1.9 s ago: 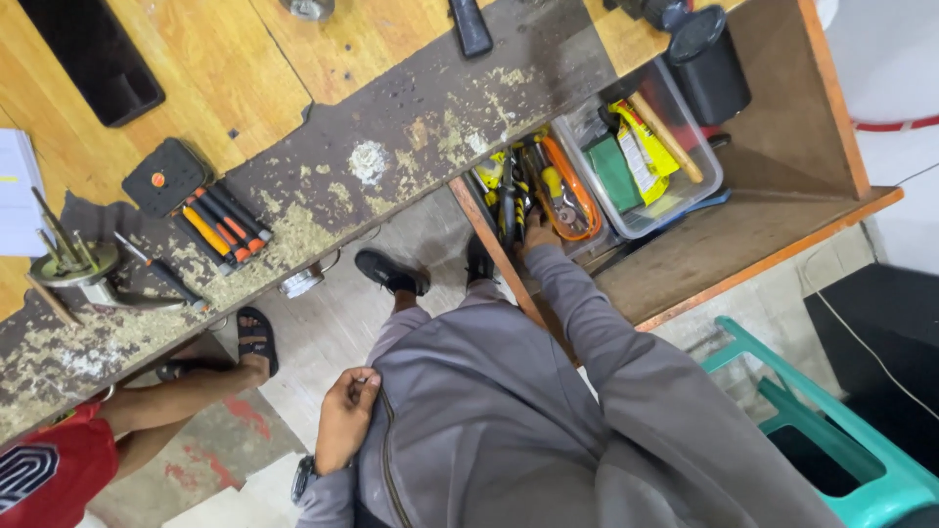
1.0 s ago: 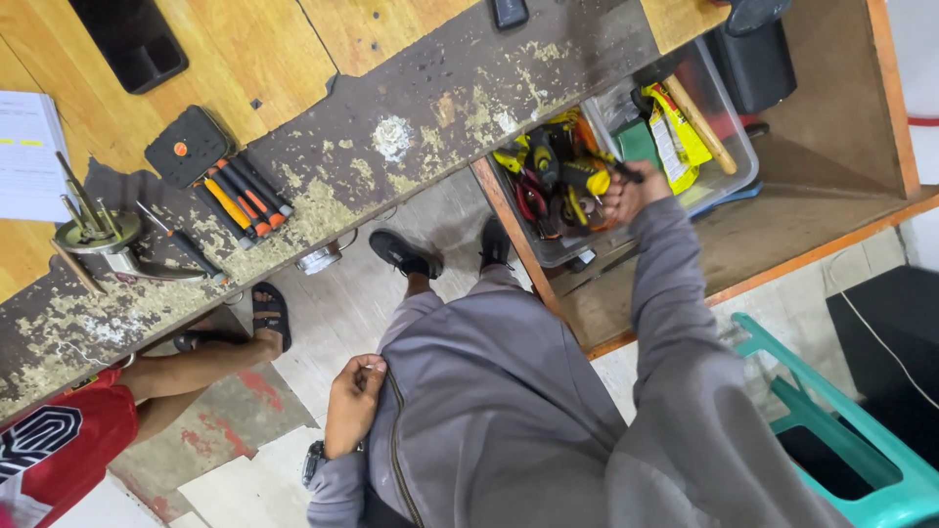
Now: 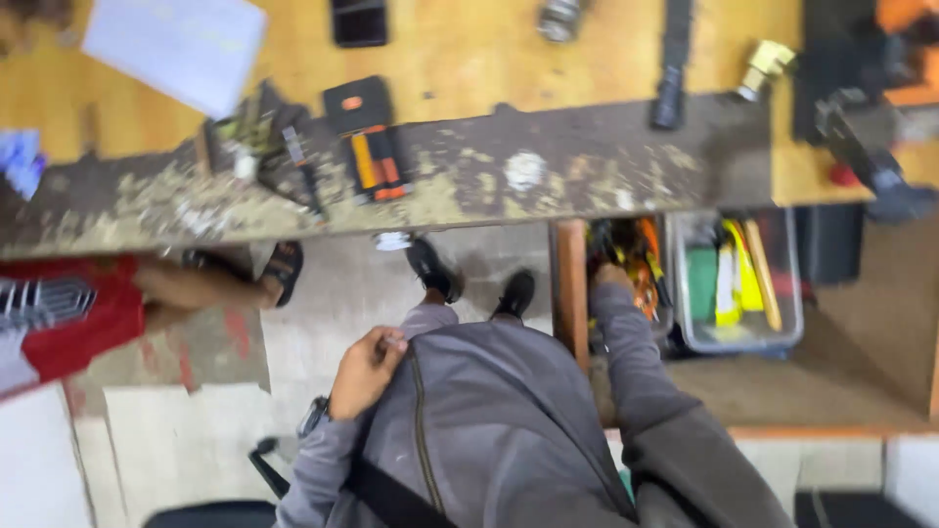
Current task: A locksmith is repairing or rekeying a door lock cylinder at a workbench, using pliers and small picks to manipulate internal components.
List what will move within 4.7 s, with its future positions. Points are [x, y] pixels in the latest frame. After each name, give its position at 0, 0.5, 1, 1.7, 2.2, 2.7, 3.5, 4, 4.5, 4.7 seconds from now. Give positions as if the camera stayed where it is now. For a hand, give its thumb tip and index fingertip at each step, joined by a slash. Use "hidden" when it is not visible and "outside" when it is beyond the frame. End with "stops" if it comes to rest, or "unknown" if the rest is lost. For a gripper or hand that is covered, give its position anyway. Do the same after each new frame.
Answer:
metal lever door handle lock: [257, 139] [257, 139] [259, 136] [140, 128] [146, 129] [117, 155] [127, 172] [139, 178] [149, 179] [147, 175]
red-handled needle-nose pliers: hidden hidden hidden [223, 106] [192, 99] [190, 97] [226, 121] [229, 128] [252, 131] [260, 135]
left hand: [402, 343]/[400, 338] [272, 253]/[240, 233] [283, 143]/[233, 101] [182, 172]/[104, 65] [194, 176]/[98, 55] [127, 249]/[100, 73] [149, 228]/[102, 120] [163, 228]/[113, 134] [171, 224]/[126, 138] [175, 218]/[118, 133]
right hand: [590, 275]/[594, 282] [624, 277]/[637, 272] unknown

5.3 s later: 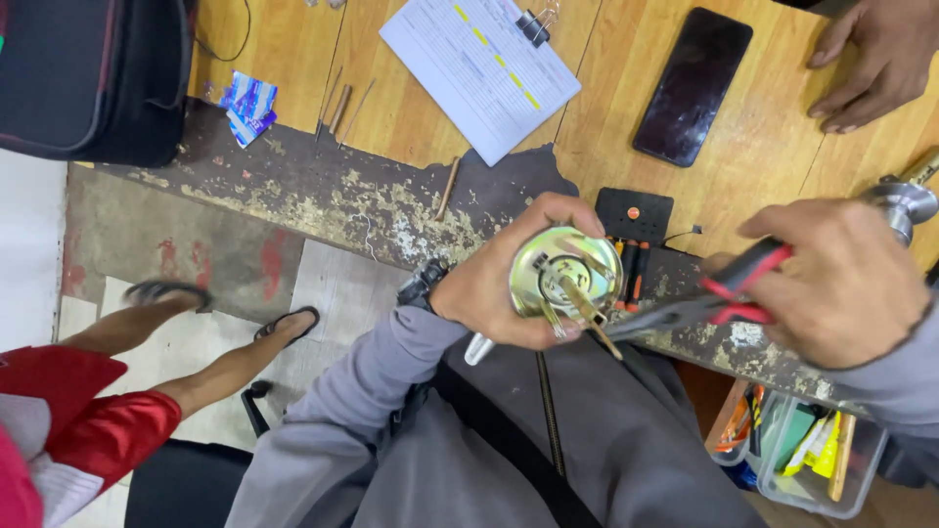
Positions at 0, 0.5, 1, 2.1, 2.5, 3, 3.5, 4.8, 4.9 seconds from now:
metal lever door handle lock: [565, 276] [572, 263] [573, 242] [563, 274] [561, 280] [556, 260] [574, 230] [530, 193] [545, 200]
red-handled needle-nose pliers: [712, 304] [703, 247] [663, 275] [654, 301] [654, 303] [705, 234] [659, 195] [654, 221] [650, 221]
left hand: [578, 330]/[595, 236] [577, 312]/[603, 212] [610, 286]/[566, 191] [595, 295]/[580, 235] [590, 302]/[582, 242] [571, 293]/[581, 210] [597, 253]/[600, 175] [568, 252]/[518, 136] [578, 257]/[535, 141]
right hand: [705, 277]/[747, 258] [729, 258]/[771, 225] [683, 304]/[678, 279] [688, 345]/[685, 319] [680, 359]/[692, 321] [658, 297]/[640, 259] [617, 253]/[616, 235] [604, 270]/[600, 254] [605, 264]/[602, 247]

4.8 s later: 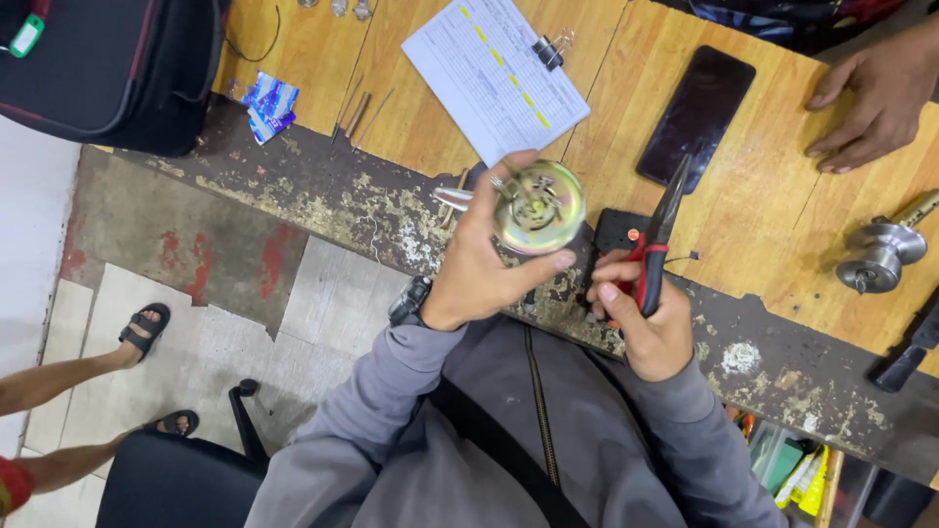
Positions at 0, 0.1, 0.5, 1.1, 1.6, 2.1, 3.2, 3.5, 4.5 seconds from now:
metal lever door handle lock: [537, 207] [551, 215] [542, 211] [513, 189] [468, 225] [401, 203] [393, 173] stops
red-handled needle-nose pliers: [654, 243] [650, 243] [666, 244] [710, 291] [713, 275] stops
orange-trimmed clear tool pouch: hidden hidden hidden hidden hidden hidden [767, 472] [708, 422] outside
silver key: hidden hidden hidden [564, 237] [586, 259] [530, 225] [518, 202] stops
left hand: [570, 266]/[529, 153] [579, 271]/[545, 158] [565, 256]/[534, 165] [468, 175]/[536, 174] [455, 208]/[463, 212] [416, 209]/[394, 185] [417, 278]/[397, 254] [459, 377]/[435, 345] [453, 337]/[442, 304]
right hand: [603, 288]/[600, 272] [604, 282]/[602, 265] [636, 284]/[642, 270] [684, 304]/[718, 290] [604, 249]/[597, 279] [556, 230]/[557, 232] [694, 473]/[687, 467] [685, 449]/[686, 449] outside

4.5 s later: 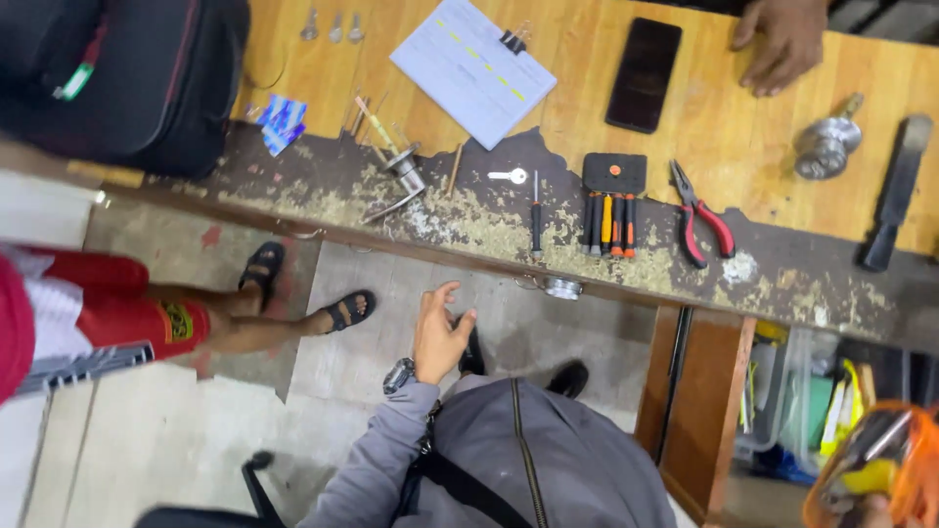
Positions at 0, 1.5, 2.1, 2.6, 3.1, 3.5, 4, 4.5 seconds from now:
orange-trimmed clear tool pouch: [876, 466] [784, 253] [768, 266] [766, 262] [763, 265] [793, 254] [828, 237] [828, 237]
small dark metal tool: hidden hidden hidden hidden hidden [796, 273] [829, 278] [792, 259]
left hand: [471, 315]/[455, 287] [779, 298]/[802, 276] [729, 285]/[757, 271] [727, 287]/[753, 271] [733, 277]/[760, 261] [771, 254]/[802, 218] [833, 257]/[836, 248] [813, 236]/[807, 247]
right hand: [845, 493]/[850, 499] [807, 283]/[797, 264] [806, 295]/[798, 285] [765, 294]/[779, 282] [770, 294]/[778, 286] [808, 292]/[807, 283] [838, 287]/[828, 279] [765, 288]/[777, 272]

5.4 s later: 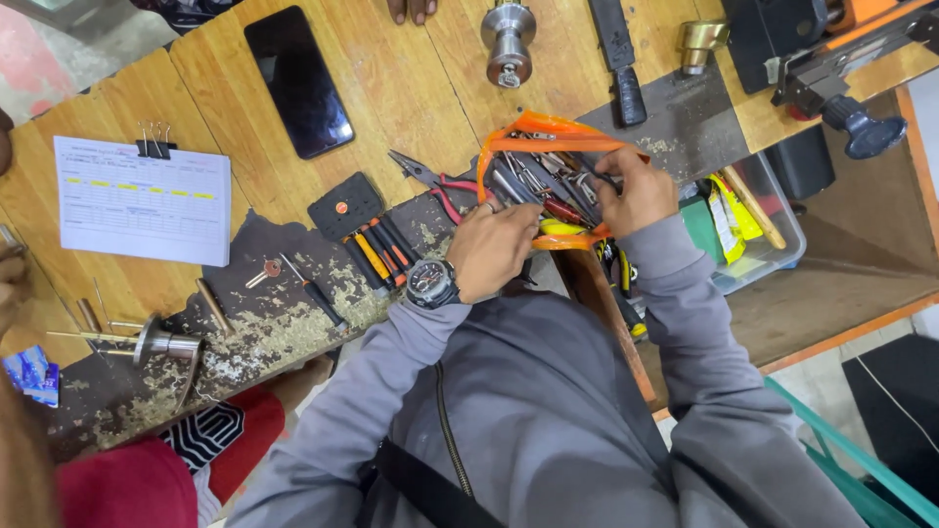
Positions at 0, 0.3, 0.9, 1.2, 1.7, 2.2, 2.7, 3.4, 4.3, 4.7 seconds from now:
left hand: [536, 228]/[538, 225] [536, 226]/[538, 226] [535, 188]/[538, 184] [528, 184]/[525, 120] [516, 175]/[520, 108] [516, 169]/[531, 102] [523, 217]/[518, 166] [480, 250]/[497, 222] [521, 245]/[526, 231] [535, 232]/[554, 205]
right hand: [596, 188]/[602, 172] [590, 195]/[580, 184] [588, 185]/[572, 178] [566, 175]/[563, 156] [574, 180]/[577, 165] [562, 158]/[559, 138] [567, 197]/[566, 171] [592, 187]/[595, 147] [604, 216]/[597, 196] [640, 199]/[614, 182]

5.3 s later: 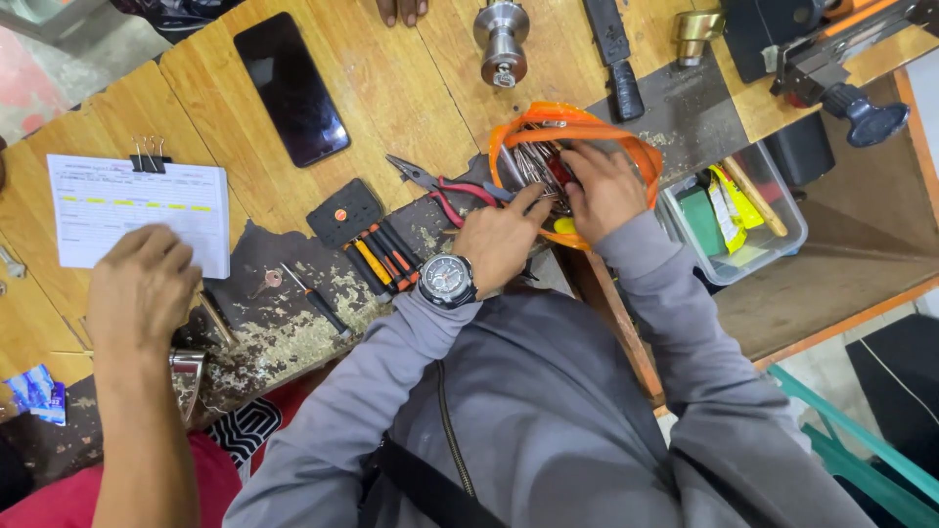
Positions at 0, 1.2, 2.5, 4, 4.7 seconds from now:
copper-colored follower tubes: hidden hidden [444, 193] [214, 492] [238, 474]
left hand: [523, 235]/[547, 201] [507, 209]/[520, 122] [74, 388]/[48, 347] outside/[164, 514] outside/[181, 505]
right hand: [572, 186]/[562, 157] [568, 176]/[569, 158] [449, 191]/[433, 173] [226, 469]/[216, 470] [265, 443]/[251, 449]

